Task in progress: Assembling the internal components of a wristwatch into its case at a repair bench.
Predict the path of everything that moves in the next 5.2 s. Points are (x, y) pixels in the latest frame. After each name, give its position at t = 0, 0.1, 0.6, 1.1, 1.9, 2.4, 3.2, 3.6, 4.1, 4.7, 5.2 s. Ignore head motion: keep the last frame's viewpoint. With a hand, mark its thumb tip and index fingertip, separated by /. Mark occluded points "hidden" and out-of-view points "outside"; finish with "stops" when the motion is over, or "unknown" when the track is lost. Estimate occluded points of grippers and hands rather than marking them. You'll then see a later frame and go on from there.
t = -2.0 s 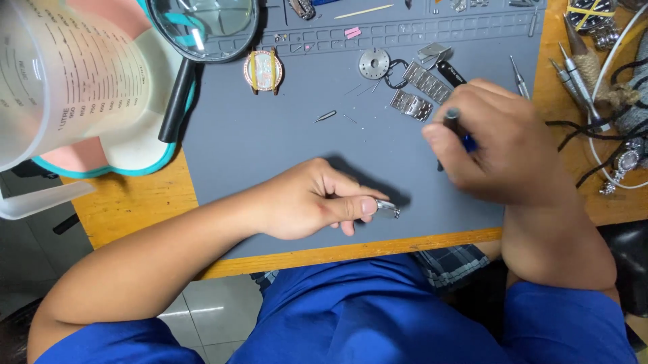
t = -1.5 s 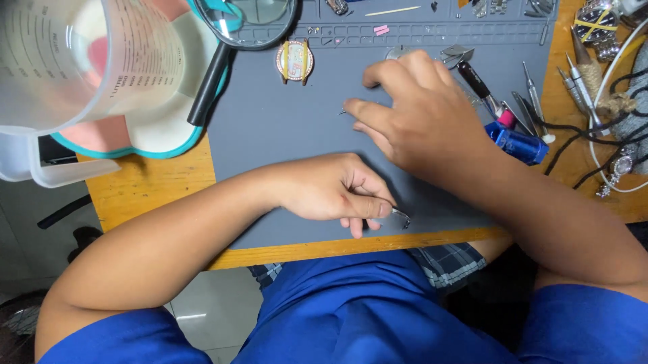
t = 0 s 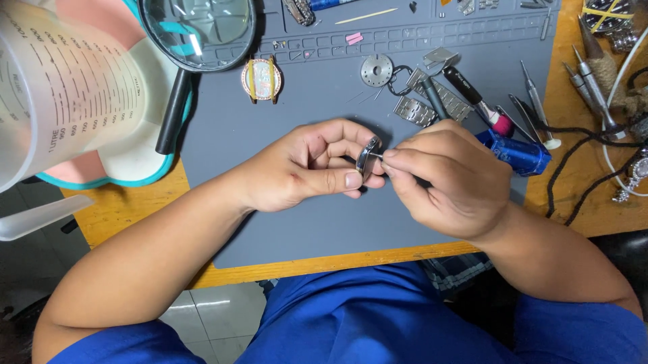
left hand: (357, 183)/(377, 151) (357, 183)/(378, 149) (362, 182)/(376, 146) (365, 184)/(373, 150) (368, 187)/(370, 160) stops
right hand: (387, 155)/(389, 156) (387, 158)/(388, 159) (391, 155)/(390, 153) (390, 149)/(390, 158) (387, 161)/(403, 149) (381, 159)/(388, 163) (397, 150)/(390, 150) (385, 165)/(389, 163) (388, 153)/(394, 146) (390, 156)/(387, 155) (390, 156)/(393, 155)

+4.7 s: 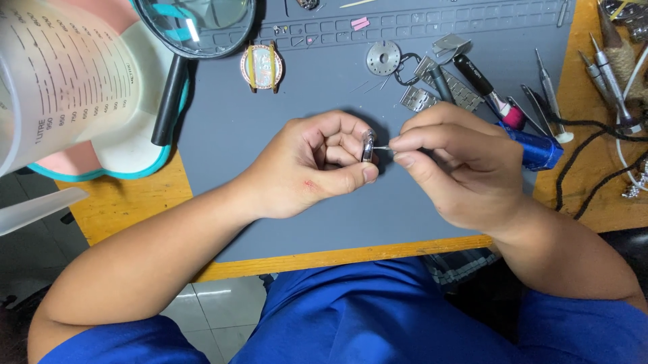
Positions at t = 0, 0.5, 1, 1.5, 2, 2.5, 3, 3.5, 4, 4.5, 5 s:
rectangular silver watch case: (368, 147) (367, 148) (367, 148) (367, 148) (368, 150) (369, 153) (358, 150) (347, 159) (344, 171) stops
small metal pry bit: (388, 148) (388, 149) (387, 149) (387, 149) (389, 150) (391, 149) (389, 152) (384, 162) (377, 170) stops
left hand: (372, 175)/(373, 150) (372, 177)/(373, 152) (371, 177)/(372, 152) (371, 177)/(372, 152) (372, 178)/(373, 153) (372, 180)/(373, 158) (362, 152)/(381, 157) (360, 157)/(358, 180) (355, 168)/(332, 183) stops
right hand: (397, 148)/(395, 147) (398, 148)/(401, 147) (401, 145)/(401, 153) (401, 147)/(395, 155) (396, 144)/(400, 154) (406, 138)/(404, 155) (397, 145)/(403, 152) (393, 161)/(397, 162) (388, 170)/(387, 178) (385, 165)/(384, 174) (385, 166)/(384, 173)

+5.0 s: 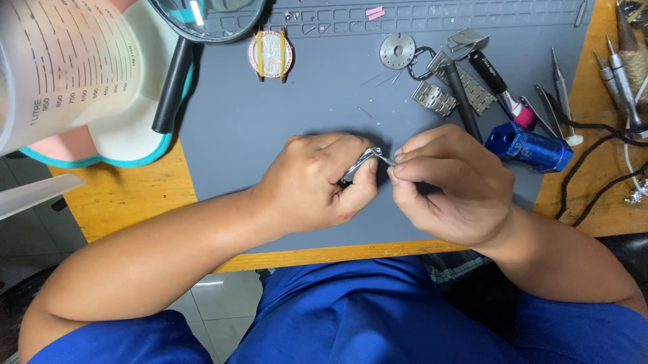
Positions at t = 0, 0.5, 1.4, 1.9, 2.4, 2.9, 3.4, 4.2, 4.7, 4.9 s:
left hand: (371, 159)/(346, 175) (369, 159)/(346, 173) (370, 156)/(350, 173) (372, 160)/(370, 156) (370, 157)/(360, 167) (374, 160)/(349, 178) (371, 155)/(351, 172) stops
right hand: (399, 160)/(400, 167) (387, 165)/(388, 174) (388, 160)/(394, 157) (388, 162)/(395, 162) (386, 167)/(396, 169) (390, 172)/(391, 170) (399, 161)/(392, 155) (399, 156)/(390, 159) (404, 148)/(387, 159) (397, 154)/(399, 154)

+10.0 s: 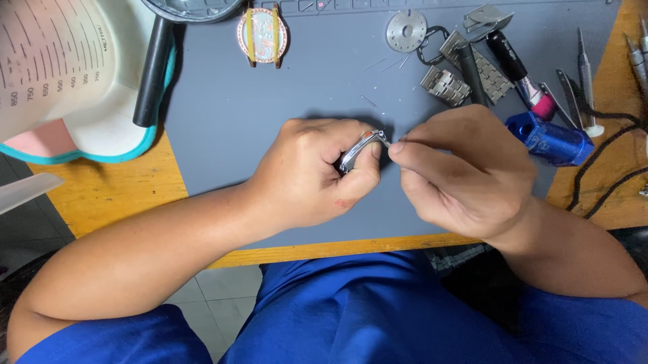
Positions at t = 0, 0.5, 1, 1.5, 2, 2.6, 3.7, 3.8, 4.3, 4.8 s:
rectangular silver watch case: (359, 148) (360, 147) (359, 147) (359, 147) (360, 144) (403, 128) (407, 136) (406, 136) (407, 132) (399, 120)
small metal pry bit: (389, 145) (387, 142) (390, 143) (393, 144) (420, 130) hidden hidden hidden hidden hidden
left hand: (374, 146)/(348, 166) (371, 144)/(349, 166) (373, 147)/(350, 166) (372, 143)/(349, 165) (372, 141)/(345, 165) (390, 148)/(421, 100) (398, 161)/(425, 124) (398, 159)/(425, 123) (396, 157)/(426, 123) (389, 145)/(417, 106)
right hand: (413, 145)/(396, 150) (403, 154)/(397, 143) (407, 139)/(392, 148) (407, 145)/(405, 153) (431, 133)/(433, 147) (391, 154)/(437, 121) (382, 152)/(422, 134) (385, 149)/(422, 132) (382, 152)/(425, 135) (390, 150)/(438, 133)

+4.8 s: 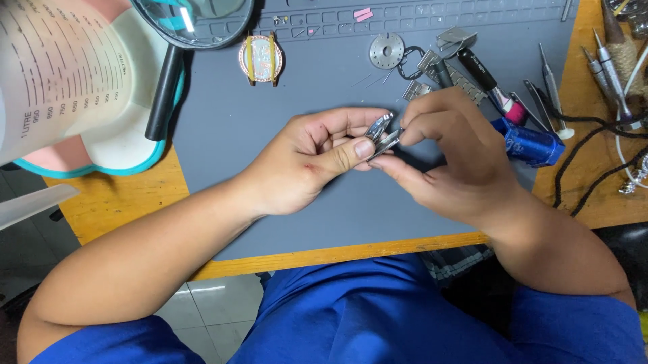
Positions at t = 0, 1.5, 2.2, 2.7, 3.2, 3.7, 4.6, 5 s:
rectangular silver watch case: (378, 128) (337, 90) (328, 87) (341, 100) (340, 109) (340, 107) (366, 112) (362, 123)
rectangular steel watch case back: (386, 145) (386, 123) (399, 102) stops
left hand: (369, 149)/(393, 116) (336, 111)/(345, 82) (304, 85)/(343, 85) (311, 87)/(352, 112) (311, 91)/(359, 113) (312, 90)/(355, 115) (345, 122)/(385, 96) (350, 126)/(384, 115)
right hand: (372, 156)/(410, 137) (390, 132)/(392, 128) (408, 131)/(433, 92) outside outside outside (359, 145)/(401, 95) (358, 149)/(395, 108)

